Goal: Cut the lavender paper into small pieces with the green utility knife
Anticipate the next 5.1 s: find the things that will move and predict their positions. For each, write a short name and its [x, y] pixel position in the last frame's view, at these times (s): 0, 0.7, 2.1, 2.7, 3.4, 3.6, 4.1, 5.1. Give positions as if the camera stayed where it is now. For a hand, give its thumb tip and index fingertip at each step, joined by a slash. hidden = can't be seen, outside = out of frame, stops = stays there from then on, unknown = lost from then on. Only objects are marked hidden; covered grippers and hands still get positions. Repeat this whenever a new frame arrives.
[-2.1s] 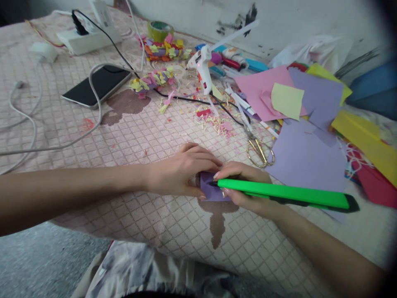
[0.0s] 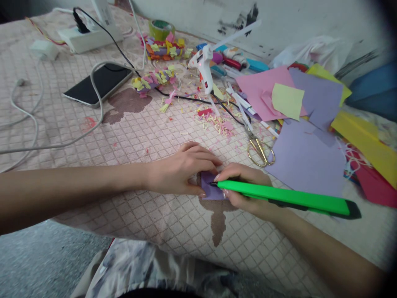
green utility knife: [282, 196] [288, 200] [282, 209] [302, 208] [309, 210] [306, 218] [308, 220] [295, 222]
small lavender paper strip: [214, 186] [214, 187] [213, 187] [217, 185] [223, 182] [223, 182] [220, 173] [219, 173]
left hand: [208, 195]/[221, 179] [209, 194]/[220, 180] [209, 192]/[221, 180] [210, 191]/[220, 180] [207, 177]/[214, 182] [205, 182]/[210, 188] [208, 191]/[205, 193] [203, 192]/[220, 184]
right hand: [224, 186]/[218, 184] [227, 184]/[221, 183] [222, 186]/[216, 185] [234, 189]/[231, 184] [237, 189]/[234, 183] [232, 192]/[229, 189] [234, 193]/[230, 189] [227, 194]/[221, 193]

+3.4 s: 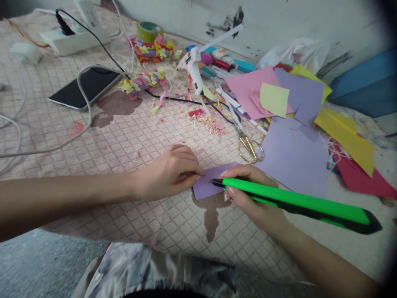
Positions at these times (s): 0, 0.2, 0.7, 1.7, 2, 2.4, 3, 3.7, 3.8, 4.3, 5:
green utility knife: [290, 201] [287, 208] [290, 210] [279, 213] [275, 206] [272, 204] [271, 202] [270, 201] [274, 199] [272, 202] [270, 203]
small lavender paper strip: [215, 180] [214, 180] [211, 172] stops
left hand: [199, 176]/[206, 181] [197, 181]/[203, 186] [200, 190]/[197, 192] [196, 191]/[212, 183] [195, 191]/[217, 184] [196, 192]/[217, 184] [195, 191]/[218, 185] [195, 192]/[218, 186] [196, 192]/[217, 185] stops
right hand: [227, 186]/[223, 180] [223, 189]/[219, 186] [224, 190]/[221, 186] [219, 192]/[212, 191] [218, 191]/[212, 190] [217, 194]/[210, 192] [217, 194]/[210, 192] [216, 195]/[209, 191] [218, 193]/[212, 191] stops

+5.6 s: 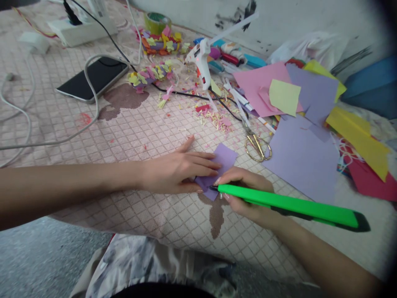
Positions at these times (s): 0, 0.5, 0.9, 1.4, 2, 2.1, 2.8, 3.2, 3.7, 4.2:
green utility knife: [285, 204] [283, 205] [285, 207] [289, 212] [287, 213] [288, 216] [294, 217] [292, 219] [290, 221] [303, 205]
right hand: [224, 187]/[219, 188] [223, 187]/[218, 188] [224, 189]/[218, 189] [225, 189]/[219, 189] [224, 189]/[218, 189] [223, 190]/[217, 188] [226, 191]/[222, 188] [226, 191]/[221, 188] [223, 192]/[219, 187] [233, 186]/[231, 183]

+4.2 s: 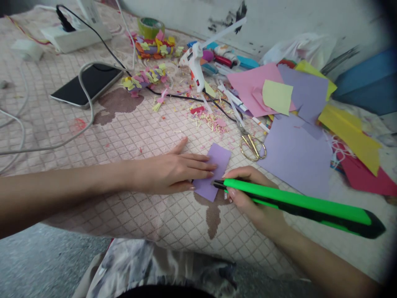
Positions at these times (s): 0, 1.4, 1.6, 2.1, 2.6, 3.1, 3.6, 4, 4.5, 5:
green utility knife: [294, 202] [293, 220] [293, 222] [298, 218] [295, 220] [293, 225] [299, 218] [296, 219] [295, 220] [294, 224]
left hand: [195, 186]/[221, 182] [199, 193]/[217, 188] [200, 193]/[216, 187] [199, 193]/[216, 186] [199, 193]/[215, 186] [200, 192]/[215, 186] [200, 197]/[212, 187] stops
right hand: [228, 186]/[225, 183] [228, 195]/[223, 193] [227, 195]/[221, 194] [230, 195]/[226, 193] [228, 195]/[223, 193] [228, 195]/[221, 195] [231, 195]/[227, 193] [230, 195]/[225, 194] [231, 194]/[225, 195] [229, 197]/[223, 196]

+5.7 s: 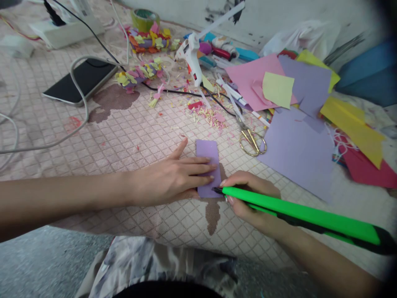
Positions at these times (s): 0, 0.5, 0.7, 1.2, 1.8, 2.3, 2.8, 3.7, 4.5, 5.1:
green utility knife: [297, 214] [295, 216] [295, 218] [297, 213] [296, 216] [297, 217] [297, 227] [300, 222] [302, 223] [299, 227]

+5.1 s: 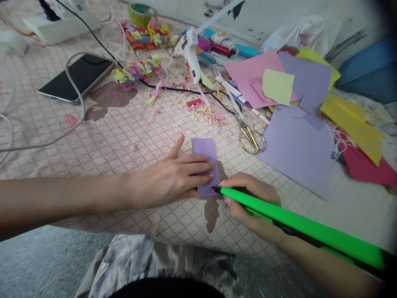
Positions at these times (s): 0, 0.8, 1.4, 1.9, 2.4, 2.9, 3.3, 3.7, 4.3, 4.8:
green utility knife: [298, 224] [303, 226] [308, 222] [305, 224] [303, 224] [306, 225] [305, 226] [304, 226] [311, 219] [306, 222]
small lavender paper strip: [207, 167] [206, 167] [206, 167] [203, 168] [203, 168] [203, 169] [202, 170] [202, 169] [196, 171] [195, 172]
left hand: [203, 193]/[212, 182] [205, 193]/[212, 182] [206, 193]/[212, 181] [205, 195]/[208, 183] [204, 195]/[209, 183] [206, 201]/[215, 186] [206, 198]/[214, 188] [207, 200]/[215, 187] stops
right hand: [228, 192]/[221, 191] [231, 192]/[226, 191] [234, 192]/[228, 190] [232, 192]/[228, 191] [231, 192]/[226, 192] [232, 192]/[227, 192] [232, 192]/[227, 192] [232, 192]/[226, 192] [236, 191]/[232, 187] [234, 192]/[229, 190]

